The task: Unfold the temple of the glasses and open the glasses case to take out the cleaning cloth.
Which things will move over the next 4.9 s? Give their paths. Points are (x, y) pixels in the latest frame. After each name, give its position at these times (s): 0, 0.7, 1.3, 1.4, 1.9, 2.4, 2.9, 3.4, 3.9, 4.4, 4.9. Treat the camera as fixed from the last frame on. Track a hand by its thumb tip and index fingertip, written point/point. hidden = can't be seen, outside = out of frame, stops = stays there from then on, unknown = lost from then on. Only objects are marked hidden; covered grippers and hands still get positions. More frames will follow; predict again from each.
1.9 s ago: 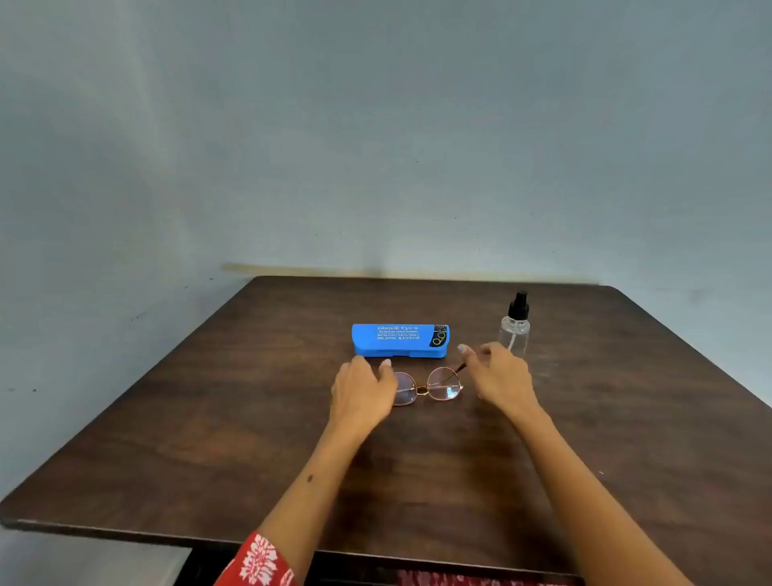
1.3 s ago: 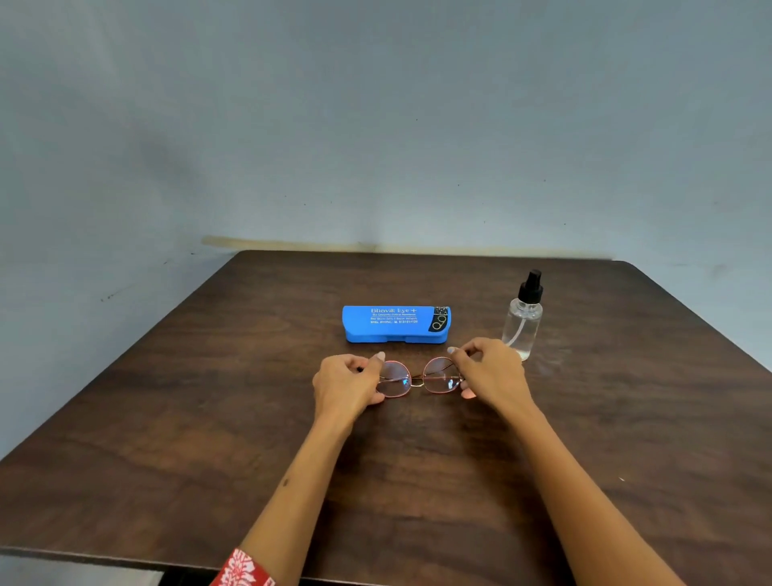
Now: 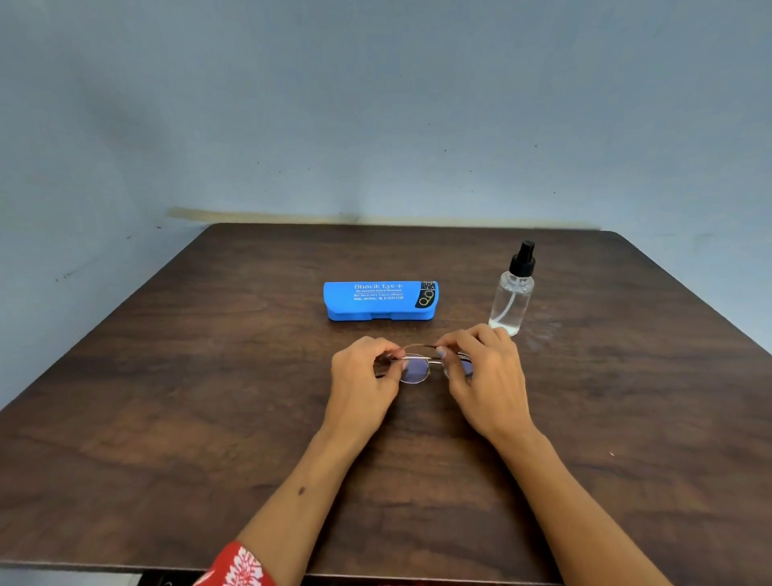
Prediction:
metal-framed glasses: (431, 364) (449, 367) (461, 367) (463, 367) (467, 370) (458, 368) stops
blue glasses case: (381, 300) (381, 300) (381, 300) (381, 300) (381, 300) (381, 300) (381, 300) (362, 303) (354, 307) (352, 305) (349, 298)
left hand: (401, 362)/(403, 354) (406, 362)/(414, 358) (418, 357)/(422, 352) (414, 356)/(417, 356) (417, 360)/(416, 347) (365, 337)/(342, 290) (348, 328)/(316, 272) (339, 322)/(307, 271) (330, 327)/(308, 278) (335, 330)/(303, 274) (332, 329)/(298, 268)
right hand: (446, 349)/(440, 346) (523, 321)/(512, 319) (535, 317)/(528, 312) (535, 321)/(527, 314) (527, 330)/(527, 324) (615, 310)/(630, 270) (349, 305)/(353, 254) (346, 307)/(351, 272) (335, 316)/(342, 285) (347, 294)/(345, 281) (350, 261)/(343, 255)

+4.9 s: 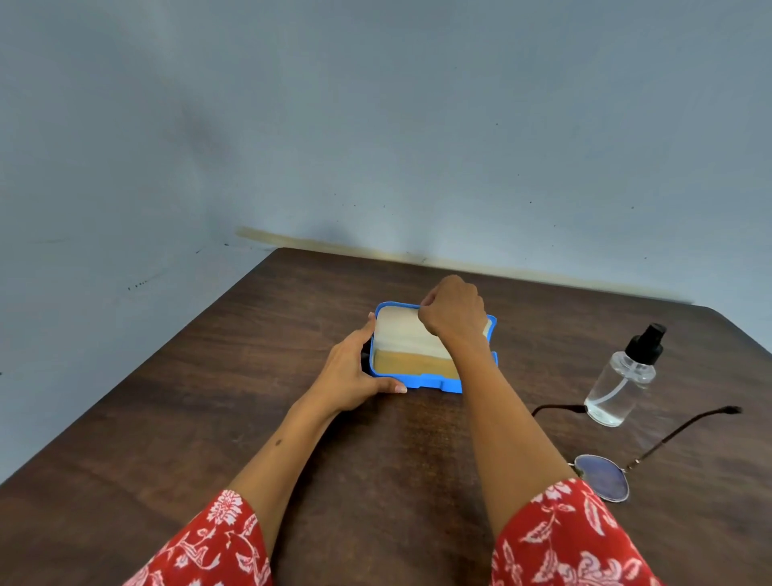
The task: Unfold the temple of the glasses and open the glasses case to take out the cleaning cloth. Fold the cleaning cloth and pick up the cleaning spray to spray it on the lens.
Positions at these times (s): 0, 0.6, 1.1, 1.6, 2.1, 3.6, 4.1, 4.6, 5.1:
yellow cleaning cloth: (416, 364) (416, 364) (406, 362) (412, 348) (444, 346) outside outside outside outside
left hand: (405, 385)/(373, 311) (396, 378)/(362, 310) (396, 375)/(360, 309) (394, 376)/(358, 312) (396, 391)/(344, 302) outside/(593, 577) outside/(576, 562) outside/(571, 560) outside/(547, 542)
right hand: (433, 313)/(424, 304) (458, 357)/(462, 343) (458, 356)/(457, 348) (445, 315)/(449, 304) (434, 280)/(456, 268) outside outside/(564, 565) (585, 579)/(560, 557) outside/(553, 551)

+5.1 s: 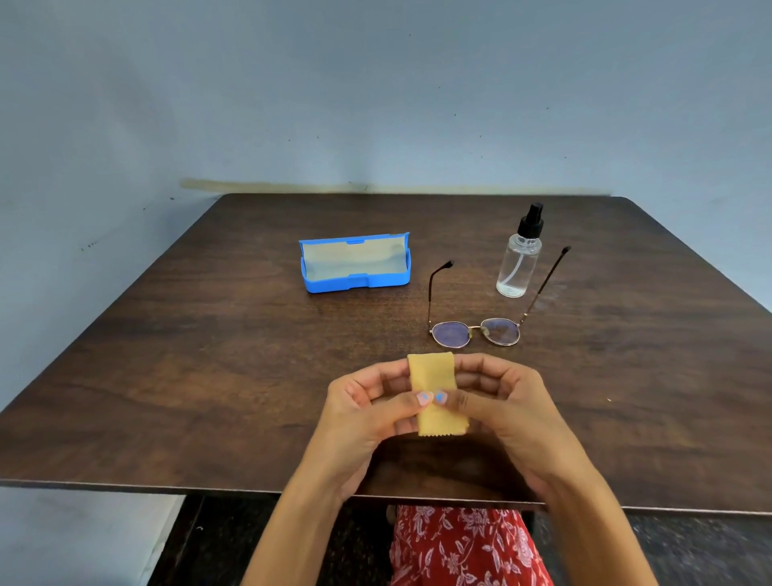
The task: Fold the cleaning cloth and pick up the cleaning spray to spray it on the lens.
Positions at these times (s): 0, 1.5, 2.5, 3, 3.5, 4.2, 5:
metal-framed glasses: (475, 329) (475, 329) (475, 329) (475, 329) (475, 329) (476, 327) (462, 284)
yellow cleaning cloth: (437, 394) (416, 407) stops
clear spray bottle with black nozzle: (521, 254) (521, 254) (521, 254) (537, 287) (564, 342) (555, 346) (483, 310)
left hand: (431, 400)/(430, 364) (412, 403)/(421, 381) unknown
right hand: (436, 401)/(431, 366) (420, 410)/(416, 393) unknown

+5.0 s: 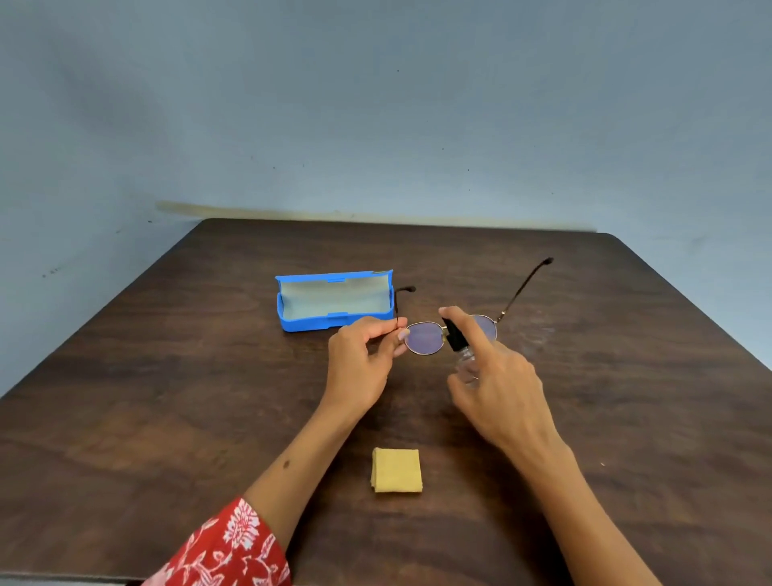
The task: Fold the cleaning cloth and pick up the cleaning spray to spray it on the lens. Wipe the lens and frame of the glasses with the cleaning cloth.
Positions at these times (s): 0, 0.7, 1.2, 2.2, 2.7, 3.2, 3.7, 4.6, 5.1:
metal-framed glasses: (446, 329) (443, 318) (439, 317) (420, 311) (423, 326) (428, 335) (433, 329) (409, 343) (420, 342)
yellow cleaning cloth: (397, 470) (397, 470) (397, 470) (397, 470) (397, 470) (451, 407) (464, 374) (409, 319) (392, 355)
clear spray bottle with black nozzle: (467, 362) (497, 362) (509, 357) (540, 301) stops
left hand: (399, 331)/(402, 318) (388, 320)/(395, 304) (386, 319)/(390, 304) (367, 311)/(371, 303) (371, 324)/(371, 312) (372, 326)/(373, 316) (387, 335)/(379, 320) (385, 336)/(383, 324) (375, 343)/(376, 330)
right hand: (461, 373)/(440, 304) (485, 375)/(474, 302) (491, 367)/(491, 295) (510, 302)/(552, 279) (386, 457)/(402, 420) (452, 406)/(453, 378) (467, 367)/(461, 321) (414, 329)/(406, 316) (400, 382)/(393, 366)

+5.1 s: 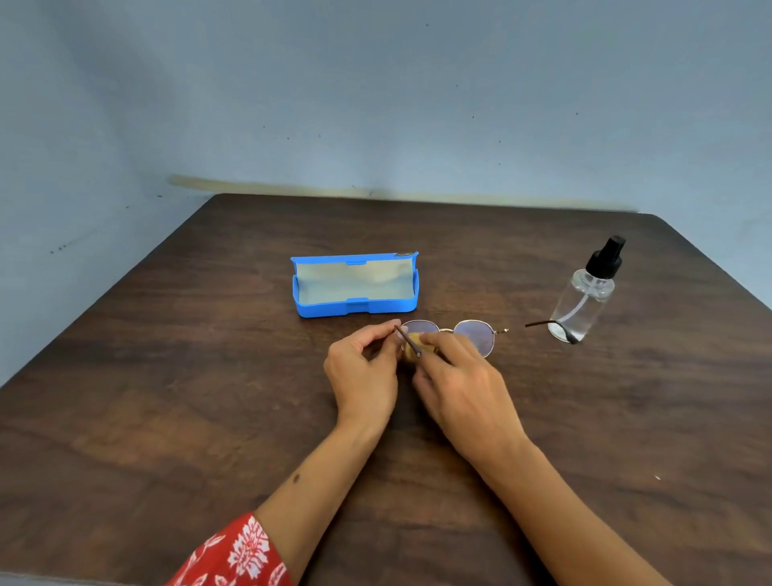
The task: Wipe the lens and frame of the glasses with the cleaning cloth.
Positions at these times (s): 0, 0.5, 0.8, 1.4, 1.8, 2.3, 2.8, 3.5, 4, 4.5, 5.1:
metal-framed glasses: (448, 331) (446, 328) (441, 321) (437, 318) (438, 321) (435, 320) (448, 324) (454, 320) (451, 324) (452, 323) (444, 324)
yellow cleaning cloth: (417, 346) (419, 334) (417, 333) (415, 338) (411, 342) (420, 337) (418, 329) (425, 318) (417, 322) (419, 324) (414, 330)
right hand: (425, 375)/(418, 357) (430, 372)/(422, 345) (426, 374)/(414, 339) (425, 381)/(417, 348) (423, 382)/(415, 350) (430, 380)/(425, 351) (431, 373)/(422, 339) (441, 363)/(432, 329) (427, 367)/(420, 333) (435, 363)/(424, 334) (427, 376)/(416, 346)

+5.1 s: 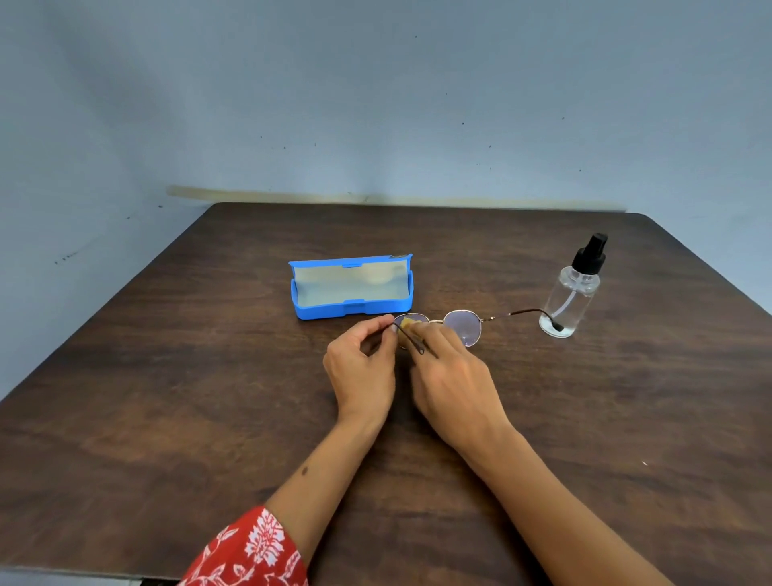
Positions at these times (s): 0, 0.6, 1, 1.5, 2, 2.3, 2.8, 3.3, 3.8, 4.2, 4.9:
metal-framed glasses: (438, 321) (437, 320) (442, 318) (438, 321) (444, 318) (444, 317) (442, 319) (441, 320) (431, 320) (421, 316) (426, 316)
yellow cleaning cloth: (409, 329) (407, 325) (409, 320) (405, 326) (413, 313) (417, 315) (406, 320) (407, 321) (402, 337) (484, 326) (483, 329)
left hand: (392, 325)/(389, 309) (391, 323)/(386, 309) (390, 324)/(388, 310) (390, 323)/(388, 310) (390, 325)/(391, 310) (389, 326)/(388, 310) (390, 328)/(389, 312) (389, 329)/(390, 314) (380, 327)/(381, 317) (374, 324)/(375, 313) (383, 321)/(379, 315)
right hand: (423, 372)/(411, 343) (424, 354)/(410, 338) (428, 356)/(415, 331) (424, 359)/(410, 338) (428, 360)/(419, 328) (434, 369)/(421, 332) (421, 349)/(411, 331) (422, 352)/(411, 332) (422, 381)/(403, 352) (497, 342)/(484, 329) (495, 343)/(486, 333)

